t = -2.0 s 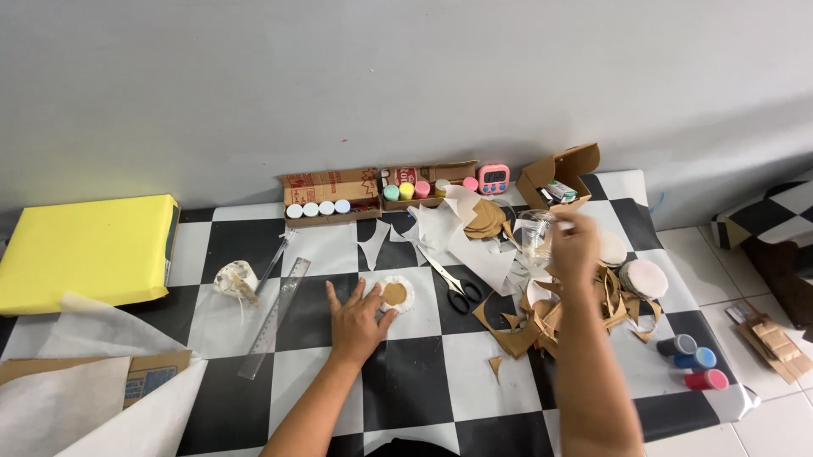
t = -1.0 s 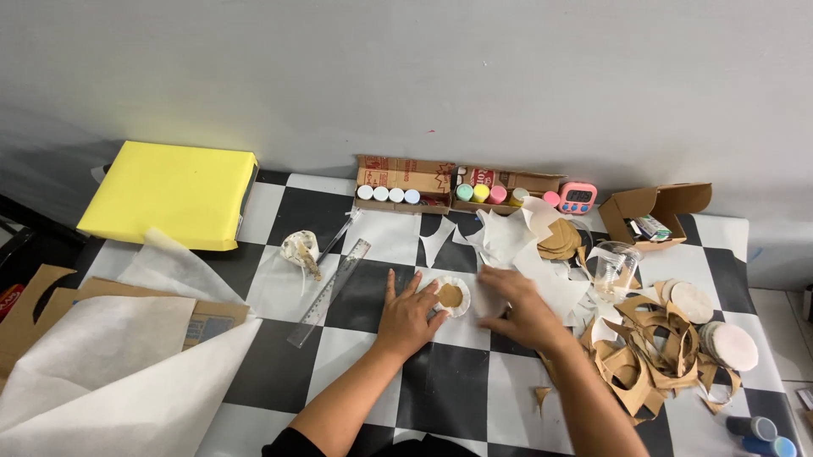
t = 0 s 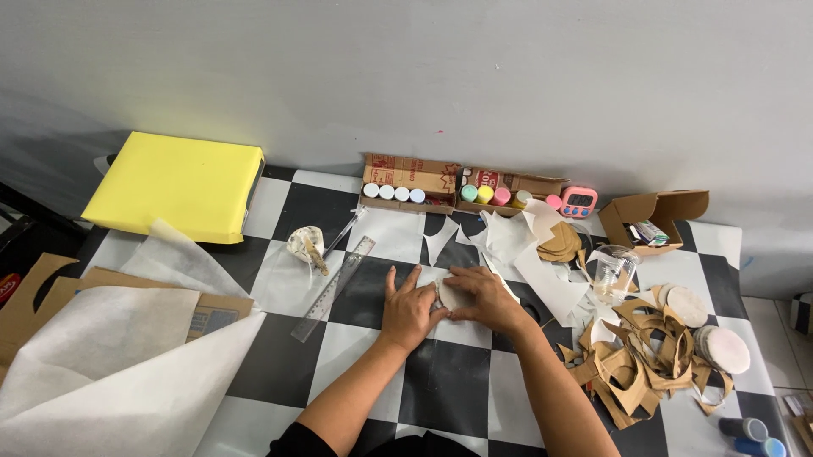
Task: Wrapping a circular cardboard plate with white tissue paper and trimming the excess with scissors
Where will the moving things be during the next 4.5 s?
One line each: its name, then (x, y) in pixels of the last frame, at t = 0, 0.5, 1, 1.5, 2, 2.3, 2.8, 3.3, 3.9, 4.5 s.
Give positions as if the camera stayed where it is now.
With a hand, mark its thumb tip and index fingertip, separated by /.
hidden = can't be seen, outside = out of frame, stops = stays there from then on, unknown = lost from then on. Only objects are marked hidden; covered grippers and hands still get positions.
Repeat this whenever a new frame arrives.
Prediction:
white tissue-covered disc: (455, 294) (463, 282) (448, 287) (459, 281) (470, 275) (476, 276) (501, 315) (469, 299) (456, 292) (452, 289)
left hand: (450, 312)/(434, 300) (454, 316)/(432, 295) (438, 302)/(432, 288) (437, 304)/(436, 296) (455, 311)/(437, 303) (454, 312)/(435, 302) (455, 311)/(436, 303) (454, 312)/(436, 300) (448, 314)/(442, 273) (449, 312)/(439, 271)
right hand: (448, 317)/(444, 283) (453, 303)/(452, 274) (433, 305)/(438, 304) (442, 295)/(443, 290) (466, 298)/(465, 280) (470, 296)/(482, 262) (495, 339)/(503, 314) (465, 320)/(474, 302) (450, 311)/(457, 288) (451, 312)/(448, 291)

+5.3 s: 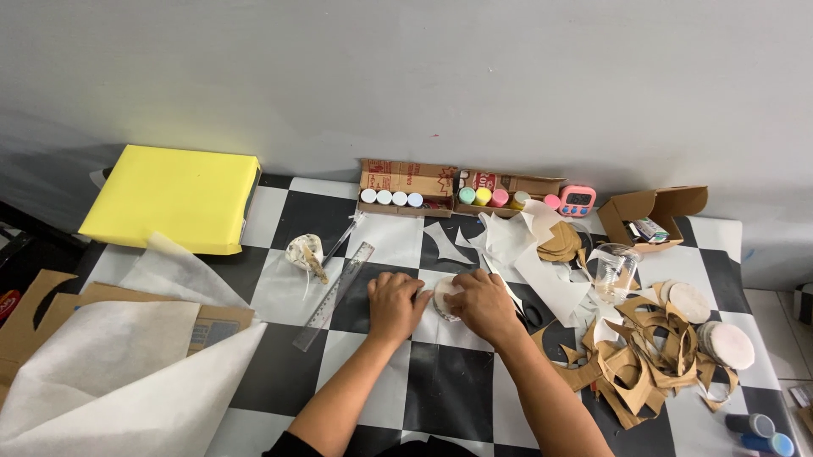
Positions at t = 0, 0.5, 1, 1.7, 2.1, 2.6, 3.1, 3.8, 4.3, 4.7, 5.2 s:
white tissue-covered disc: (450, 298) (459, 301) (449, 302) (447, 296) (458, 306) (467, 307) (650, 303) (737, 344) (743, 347) stops
left hand: (429, 294)/(422, 286) (452, 311)/(438, 296) (440, 309)/(448, 303) (436, 291)/(436, 288) (451, 303)/(448, 299) (461, 303)/(458, 300) (454, 284)/(453, 271) (456, 286)/(459, 282) (449, 280)/(454, 301) (449, 298)/(449, 305) (430, 300)/(424, 303)
right hand: (454, 312)/(450, 306) (453, 321)/(468, 286) (460, 306)/(456, 288) (481, 295)/(475, 281) (469, 303)/(469, 293) (474, 310)/(473, 303) (663, 320)/(669, 316) (748, 359)/(747, 359) (656, 313)/(667, 298) (454, 293)/(459, 295) (474, 283)/(495, 261)

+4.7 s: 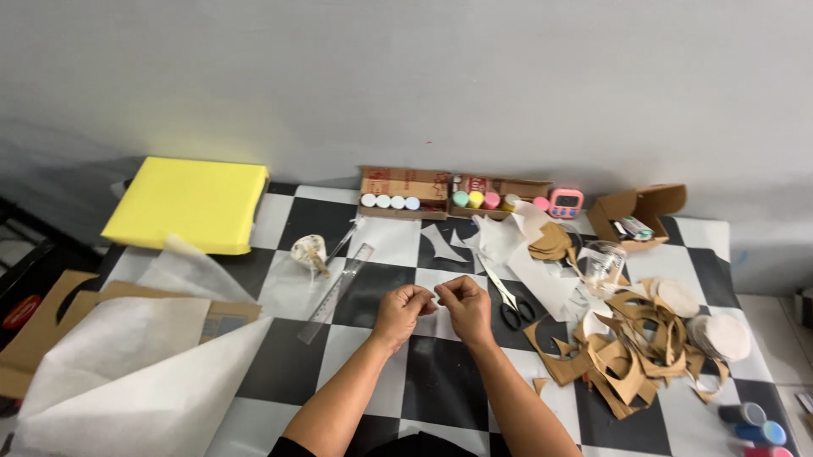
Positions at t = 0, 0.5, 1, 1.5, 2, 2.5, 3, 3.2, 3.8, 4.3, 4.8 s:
small white tissue sheet: (542, 283) (542, 283) (453, 290) (409, 297) (407, 290) (403, 300) (381, 295) (361, 301) (361, 301) (361, 301) (379, 298)
plain brown cardboard disc: hidden hidden hidden (540, 236) (542, 229) (406, 287) (403, 296) (401, 296) (407, 299) stops
left hand: (433, 292)/(434, 299) (415, 295)/(409, 298) (418, 286)/(427, 279) (397, 297)/(396, 284) (420, 315)/(395, 278) (379, 302)/(369, 266) (399, 308)/(401, 295) (395, 311)/(394, 285) (403, 313)/(410, 300) (410, 314)/(409, 300) (396, 303)/(407, 299)
right hand: (437, 288)/(442, 289) (457, 278)/(473, 255) (465, 280)/(467, 266) (507, 259)/(518, 248) (543, 239)/(557, 233) (416, 277)/(421, 268) (447, 270)/(445, 261) (408, 304)/(411, 286) (408, 320)/(409, 287) (507, 312)/(505, 302) (520, 324)/(521, 312)

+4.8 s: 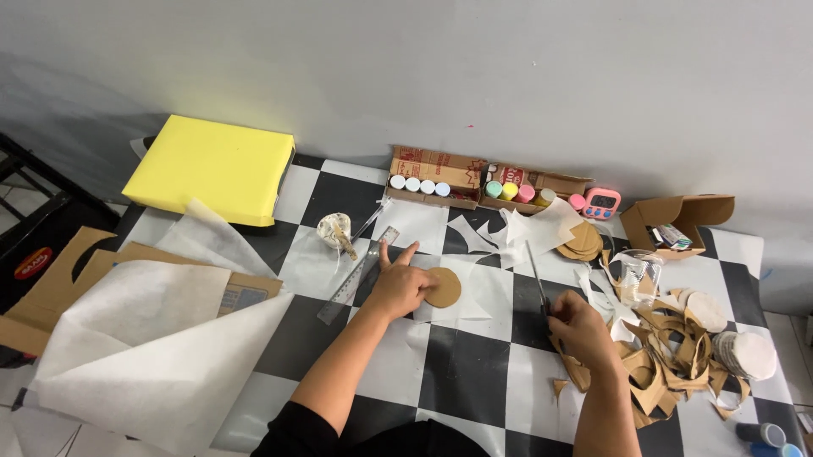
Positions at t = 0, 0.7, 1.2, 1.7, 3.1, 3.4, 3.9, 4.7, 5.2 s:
small white tissue sheet: (467, 292) (482, 287) (478, 284) (468, 287) (471, 277) (475, 275) (472, 275) stops
black-handled scissors: (542, 294) (523, 322) (505, 323) (496, 319) (497, 309) stops
left hand: (428, 288)/(440, 285) (445, 288)/(438, 281) (449, 291)/(441, 278) (450, 291)/(442, 278) (450, 287)/(440, 282) (452, 287)/(441, 282) stops
right hand: (553, 327)/(555, 314) (518, 339)/(520, 320) (497, 333)/(503, 339) (488, 329)/(496, 331) (481, 321)/(497, 321) stops

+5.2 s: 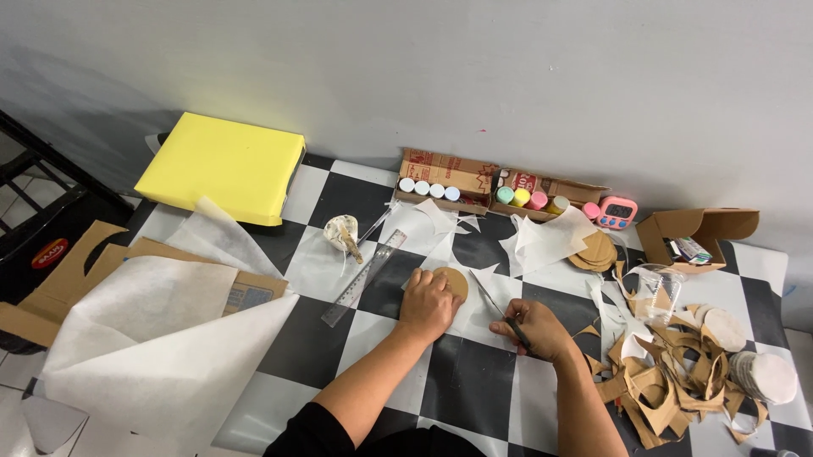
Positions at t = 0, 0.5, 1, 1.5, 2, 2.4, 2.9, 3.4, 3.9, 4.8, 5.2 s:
black-handled scissors: (504, 316) (505, 315) (504, 315) (503, 314) (502, 311) (501, 309) (500, 308) (500, 306) (498, 304) stops
right hand: (487, 330)/(503, 329) (488, 330)/(504, 328) (489, 332)/(504, 329) (488, 330)/(506, 326) (486, 329)/(502, 324) (484, 325)/(501, 321) (482, 324)/(501, 319) (484, 323)/(502, 318) (482, 319)/(499, 313) stops

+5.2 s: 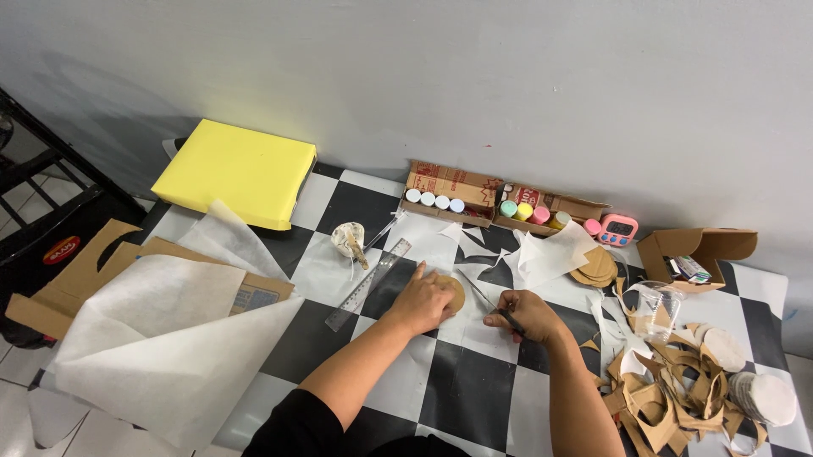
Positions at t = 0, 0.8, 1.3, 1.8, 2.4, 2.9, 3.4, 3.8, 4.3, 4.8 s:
small white tissue sheet: (467, 303) (465, 306) (464, 306) (463, 307) (464, 304) (463, 305) (462, 304) (461, 304) (419, 281) (416, 279)

